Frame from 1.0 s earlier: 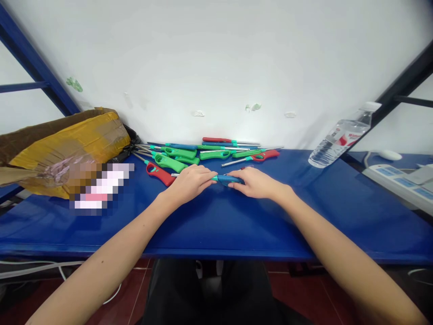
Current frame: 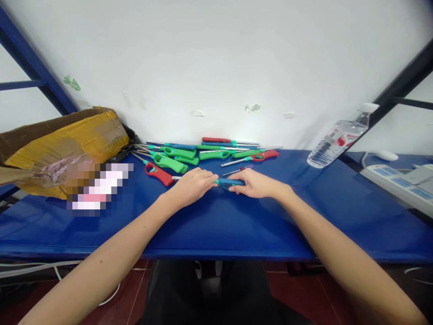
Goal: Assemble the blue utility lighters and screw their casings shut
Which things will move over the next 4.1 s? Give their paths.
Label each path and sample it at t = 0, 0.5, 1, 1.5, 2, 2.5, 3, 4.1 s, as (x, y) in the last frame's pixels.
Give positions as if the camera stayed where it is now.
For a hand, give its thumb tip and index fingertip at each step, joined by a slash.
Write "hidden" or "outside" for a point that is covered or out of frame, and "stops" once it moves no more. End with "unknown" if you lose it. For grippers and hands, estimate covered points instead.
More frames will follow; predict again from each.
blue utility lighter: (227, 182) (227, 183) (222, 178) (222, 180) (226, 177) (227, 167) (222, 173) (219, 174)
left hand: (218, 184)/(216, 183) (217, 184)/(218, 184) (214, 181)/(214, 177) (216, 183)/(210, 185) (217, 180)/(215, 177) (207, 162)/(208, 159) (210, 159)/(215, 166) (208, 160)/(215, 165)
right hand: (230, 190)/(231, 192) (231, 190)/(230, 191) (228, 184)/(226, 182) (229, 185)/(225, 181) (232, 185)/(231, 184) (232, 175)/(225, 173) (224, 180)/(220, 180) (222, 175)/(224, 183)

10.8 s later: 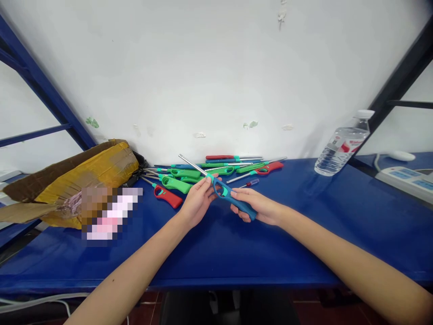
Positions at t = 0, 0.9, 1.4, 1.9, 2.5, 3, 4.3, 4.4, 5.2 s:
blue utility lighter: (223, 189) (225, 187) (222, 186) (226, 187) (225, 197) (224, 204) (228, 201) stops
left hand: (214, 177)/(218, 176) (216, 178)/(215, 182) (210, 175)/(210, 179) (222, 183)/(226, 191) (223, 204)/(225, 194) (228, 212)/(225, 204) (229, 208)/(227, 201) stops
right hand: (228, 192)/(229, 199) (232, 198)/(226, 188) (232, 197)/(226, 188) (236, 197)/(231, 184) (236, 204)/(228, 195) (236, 209)/(229, 200) (245, 203)/(232, 193) (245, 202)/(234, 193) (249, 201)/(242, 193)

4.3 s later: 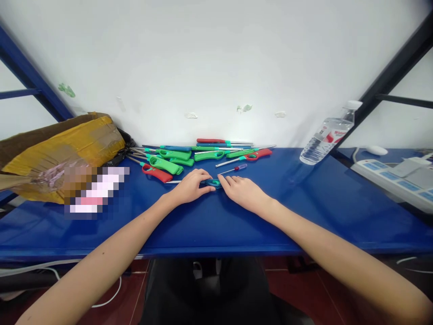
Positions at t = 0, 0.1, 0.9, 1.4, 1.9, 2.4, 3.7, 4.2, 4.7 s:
left hand: (215, 189)/(213, 183) (215, 190)/(213, 182) (215, 188)/(213, 181) (215, 189)/(214, 182) (215, 189)/(214, 181) (205, 184)/(205, 183) (209, 182)/(209, 182) stops
right hand: (230, 185)/(219, 176) (230, 184)/(221, 176) (234, 184)/(229, 176) (233, 183)/(230, 182) (235, 184)/(230, 175) (235, 184)/(230, 171) (216, 184)/(211, 179) (216, 181)/(211, 177) (214, 179)/(208, 173)

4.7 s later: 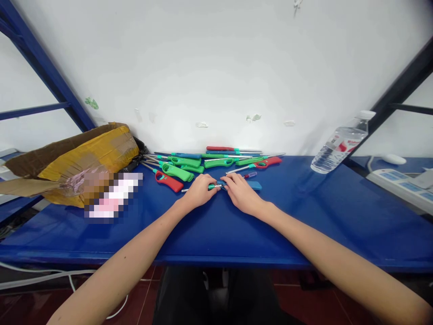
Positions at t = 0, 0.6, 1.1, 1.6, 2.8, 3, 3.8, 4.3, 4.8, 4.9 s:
right hand: (226, 187)/(219, 180) (231, 193)/(228, 184) (233, 191)/(229, 183) (236, 194)/(231, 181) (249, 183)/(248, 185) (250, 183)/(246, 184) (247, 184)/(243, 179) (251, 192)/(246, 183) stops

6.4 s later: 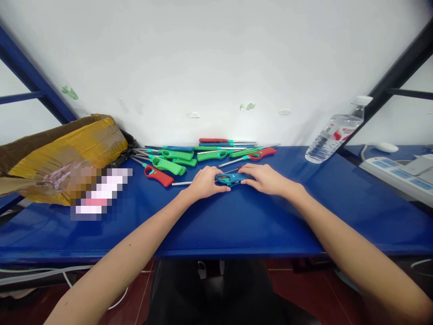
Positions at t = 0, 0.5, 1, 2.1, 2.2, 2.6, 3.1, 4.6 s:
small screwdriver: (235, 170) (235, 170) (235, 170) (235, 170) (235, 170) (235, 170) (235, 170) (258, 154)
right hand: (243, 181)/(238, 176) (241, 180)/(238, 177) (242, 179)/(237, 175) (247, 180)/(240, 178) (247, 179)/(240, 177) (246, 179)/(240, 174) (249, 182)/(243, 171) (265, 142)/(262, 146)

